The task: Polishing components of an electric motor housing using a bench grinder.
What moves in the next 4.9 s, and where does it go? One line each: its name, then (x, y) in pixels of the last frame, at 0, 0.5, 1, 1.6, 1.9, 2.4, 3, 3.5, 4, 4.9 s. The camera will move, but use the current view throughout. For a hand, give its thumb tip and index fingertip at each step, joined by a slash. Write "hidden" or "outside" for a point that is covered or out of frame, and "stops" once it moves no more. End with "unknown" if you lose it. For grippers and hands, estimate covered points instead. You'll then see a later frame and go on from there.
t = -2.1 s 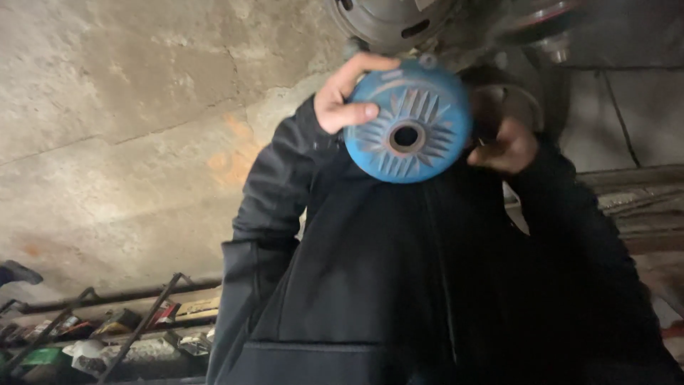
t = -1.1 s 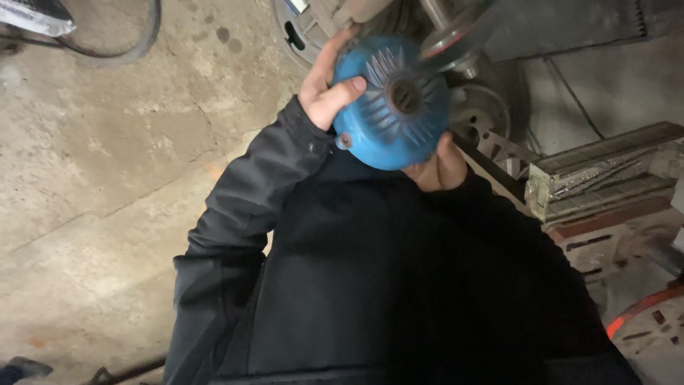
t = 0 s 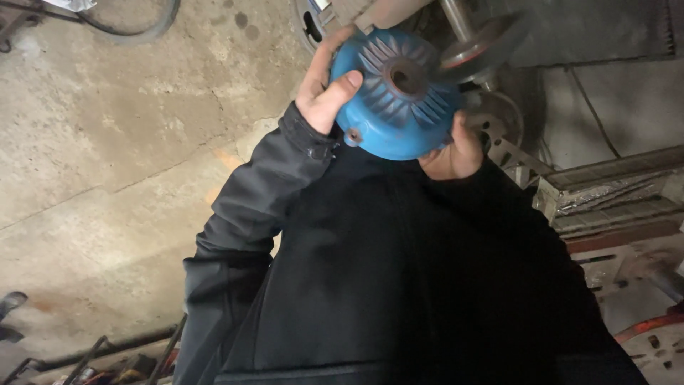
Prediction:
round blue motor end cover with red interior: (395, 92) (402, 98) (398, 100) (419, 125) (398, 136) (381, 147) (363, 173) (354, 174) (322, 159) (448, 112)
left hand: (352, 79)/(347, 26) (363, 86)/(362, 36) (360, 88)/(357, 37) (382, 125)/(384, 64) (361, 139)/(349, 73) (350, 154)/(346, 119) (279, 172)/(341, 132) (308, 208)/(320, 150) (256, 175)/(283, 118) (400, 144)/(386, 74)
right hand: (458, 114)/(428, 95) (462, 118)/(434, 95) (463, 119)/(432, 96) (463, 154)/(435, 123) (430, 181)/(425, 130) (421, 181)/(406, 144) (383, 219)/(371, 212) (390, 184)/(405, 147) (383, 190)/(370, 133) (509, 60)/(458, 65)

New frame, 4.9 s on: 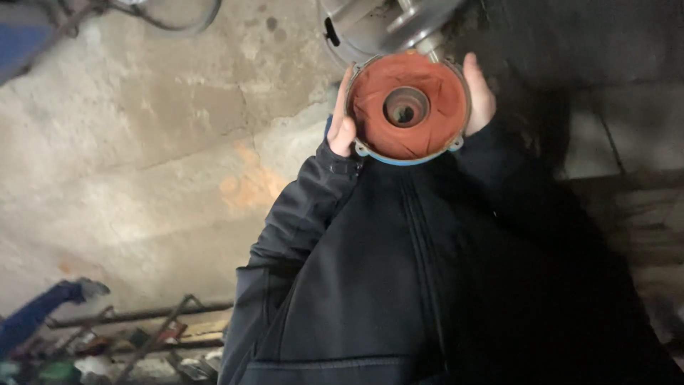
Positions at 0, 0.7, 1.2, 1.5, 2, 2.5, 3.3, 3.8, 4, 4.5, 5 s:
round blue motor end cover with red interior: (407, 108) (424, 86) (420, 87) (427, 79) (428, 80) (427, 83) (356, 121) (296, 160) (291, 166) stops
left hand: (347, 128)/(351, 68) (347, 96)/(357, 46) (341, 100)/(355, 52) (340, 87)/(355, 34) (338, 71)/(367, 23) (334, 46)/(389, 16) (296, 135)/(308, 106) (247, 183)/(250, 156) (244, 193)/(246, 165) (248, 197)/(248, 170) (248, 199)/(246, 175)
right hand: (469, 62)/(423, 66) (476, 28)/(431, 37) (472, 28)/(431, 34) (483, 11)/(442, 22) (492, 27)/(444, 31) (446, 83)/(469, 63) (370, 73)/(352, 80) (296, 117)/(288, 124) (290, 123)/(283, 129) (286, 122)/(283, 127) (284, 124)/(282, 127)

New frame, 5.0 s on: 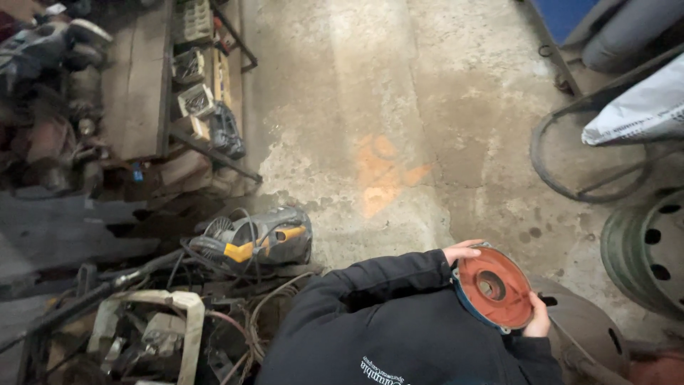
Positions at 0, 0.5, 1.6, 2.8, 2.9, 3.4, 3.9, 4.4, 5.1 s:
round blue motor end cover with red interior: (493, 287) (503, 294) (532, 323) outside outside outside outside outside outside
left hand: (479, 251)/(488, 242) (516, 78)/(527, 81) (508, 298)/(526, 274) outside outside outside outside outside outside/(617, 357)
right hand: (534, 294)/(522, 284) (549, 303)/(537, 286) (561, 376)/(573, 346) outside outside outside outside outside outside

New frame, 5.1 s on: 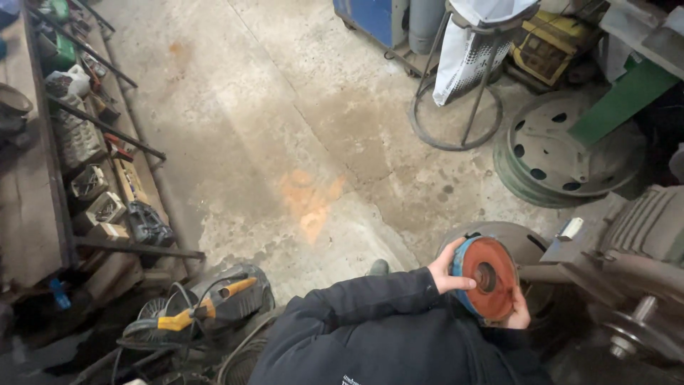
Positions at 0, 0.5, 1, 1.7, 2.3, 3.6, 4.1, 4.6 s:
round blue motor end cover with red interior: (484, 278) (467, 261) (449, 249) (480, 271) (464, 255) (437, 253) (441, 253) (436, 251)
left hand: (472, 283)/(464, 236) (448, 259)/(447, 217) (428, 247)/(428, 208) (460, 269)/(458, 226) (443, 256)/(438, 218) (402, 250)/(420, 230) (408, 246)/(425, 230) (404, 241)/(421, 226)
right hand: (519, 286)/(502, 271) (501, 272)/(492, 259) (483, 258)/(474, 247) (513, 285)/(504, 271) (498, 265)/(485, 254) (486, 259)/(471, 245) (486, 260)/(470, 247) (483, 260)/(465, 249)

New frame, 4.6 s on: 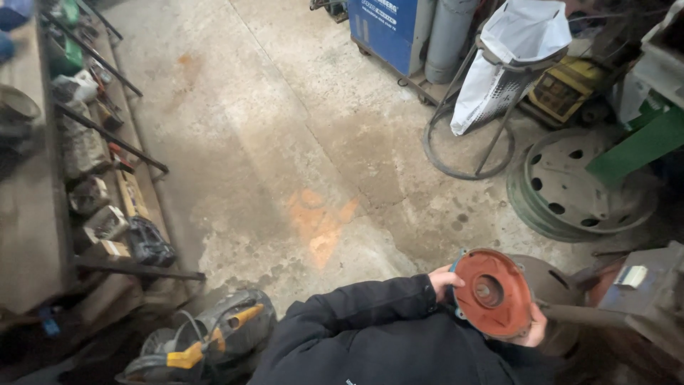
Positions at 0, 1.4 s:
round blue motor end cover with red interior: (491, 293) (519, 298)
left hand: (463, 283)/(480, 267) (426, 241)/(432, 263)
right hand: (537, 304)/(515, 290) (562, 309)/(531, 293)

